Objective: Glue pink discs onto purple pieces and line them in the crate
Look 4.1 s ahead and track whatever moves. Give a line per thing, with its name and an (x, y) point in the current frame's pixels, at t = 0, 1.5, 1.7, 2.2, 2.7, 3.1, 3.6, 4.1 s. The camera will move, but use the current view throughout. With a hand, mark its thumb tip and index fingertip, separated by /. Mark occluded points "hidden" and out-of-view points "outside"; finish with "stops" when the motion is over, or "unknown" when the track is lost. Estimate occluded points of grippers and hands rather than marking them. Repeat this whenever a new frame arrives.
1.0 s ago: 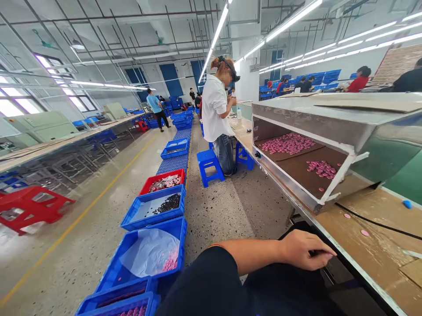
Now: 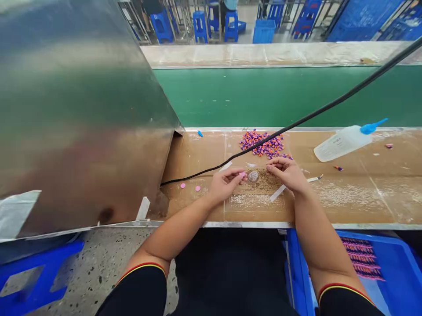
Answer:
small purple and orange piece: (268, 167) (246, 178) (249, 180) (258, 182) (246, 176) stops
right hand: (264, 166)/(265, 166) (250, 178)/(245, 176) (252, 179)/(249, 177) (260, 181)/(258, 180) (247, 178)/(243, 175) stops

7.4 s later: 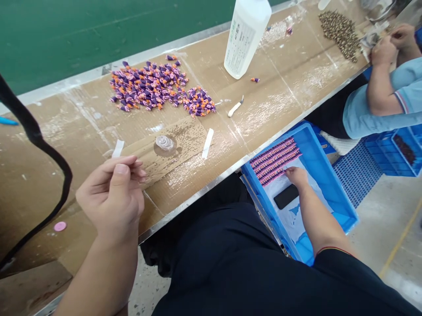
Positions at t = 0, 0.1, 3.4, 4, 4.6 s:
small purple and orange piece: hidden hidden hidden (161, 138) (159, 148)
right hand: (287, 171)/(284, 172) (287, 171)/(284, 172) (129, 101)/(153, 90) (164, 133)/(164, 137) (159, 146)/(159, 151)

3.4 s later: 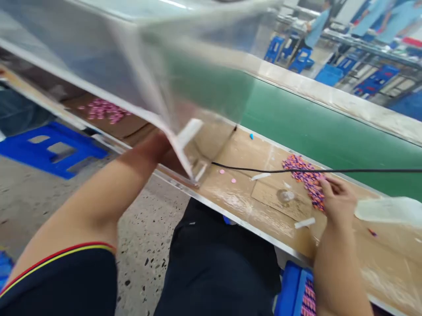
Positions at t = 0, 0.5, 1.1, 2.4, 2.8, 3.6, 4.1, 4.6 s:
small pink disc: hidden hidden (287, 185) (290, 188) (289, 187) (289, 188) (290, 190) (323, 235)
small purple and orange piece: hidden (300, 193) (291, 194) (294, 194) (291, 190) (289, 190) (291, 191) (324, 237)
right hand: (319, 178)/(323, 180) (306, 194)/(300, 194) (294, 194)/(288, 194) (297, 196)/(294, 193) (291, 192)/(291, 187) (289, 192)/(290, 189) (293, 194)/(291, 190) (328, 240)/(321, 235)

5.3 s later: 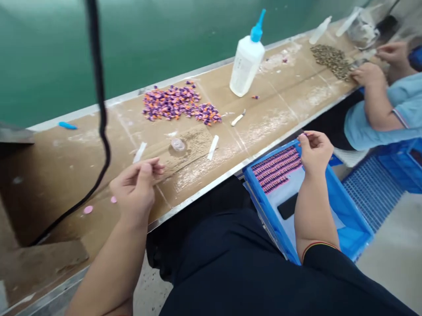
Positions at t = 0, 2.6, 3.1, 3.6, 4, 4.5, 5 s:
small pink disc: hidden hidden hidden hidden (166, 164) (145, 162) (147, 160)
small purple and orange piece: hidden hidden hidden hidden (198, 143) (176, 148) (160, 155)
left hand: (152, 161)/(158, 160) outside outside (128, 243)/(145, 238) (165, 165)/(175, 162) (137, 159)/(152, 159) (141, 159)/(154, 158)

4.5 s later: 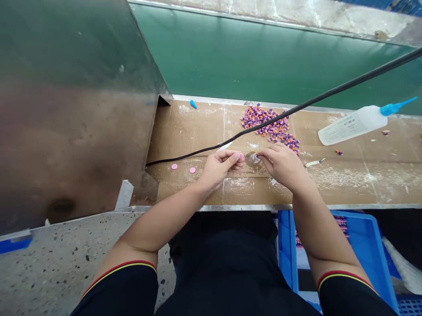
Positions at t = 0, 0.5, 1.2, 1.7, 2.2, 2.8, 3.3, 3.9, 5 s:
small pink disc: (241, 157) (242, 156) (251, 164) (243, 158) (244, 161) (247, 160) (295, 179) (378, 229) (326, 246)
small purple and orange piece: (256, 156) (255, 159) (262, 165) (248, 160) (246, 161) (249, 161) (296, 179) (380, 231) (328, 246)
left hand: (244, 154)/(242, 156) (245, 155)/(243, 156) (251, 169)/(251, 165) (245, 156)/(241, 158) (246, 159)/(244, 160) (247, 164)/(249, 160) (247, 161)/(248, 154) (247, 154)/(244, 152) (249, 160)/(243, 157)
right hand: (259, 155)/(254, 158) (260, 159)/(252, 155) (265, 164)/(259, 162) (250, 162)/(247, 161) (248, 163)/(244, 162) (248, 163)/(244, 162) (298, 179)/(293, 179) (383, 226)/(383, 225) (330, 246)/(324, 247)

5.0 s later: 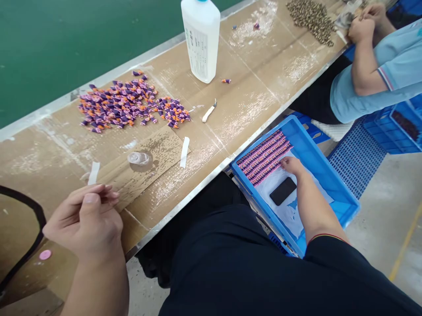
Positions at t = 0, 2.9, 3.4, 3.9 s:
small pink disc: hidden hidden (71, 184) (92, 184)
small purple and orange piece: hidden (136, 163) (100, 165) (87, 182)
right hand: (281, 162)/(279, 165) (136, 163)/(142, 165) (98, 163)/(99, 164) (80, 181)/(88, 180)

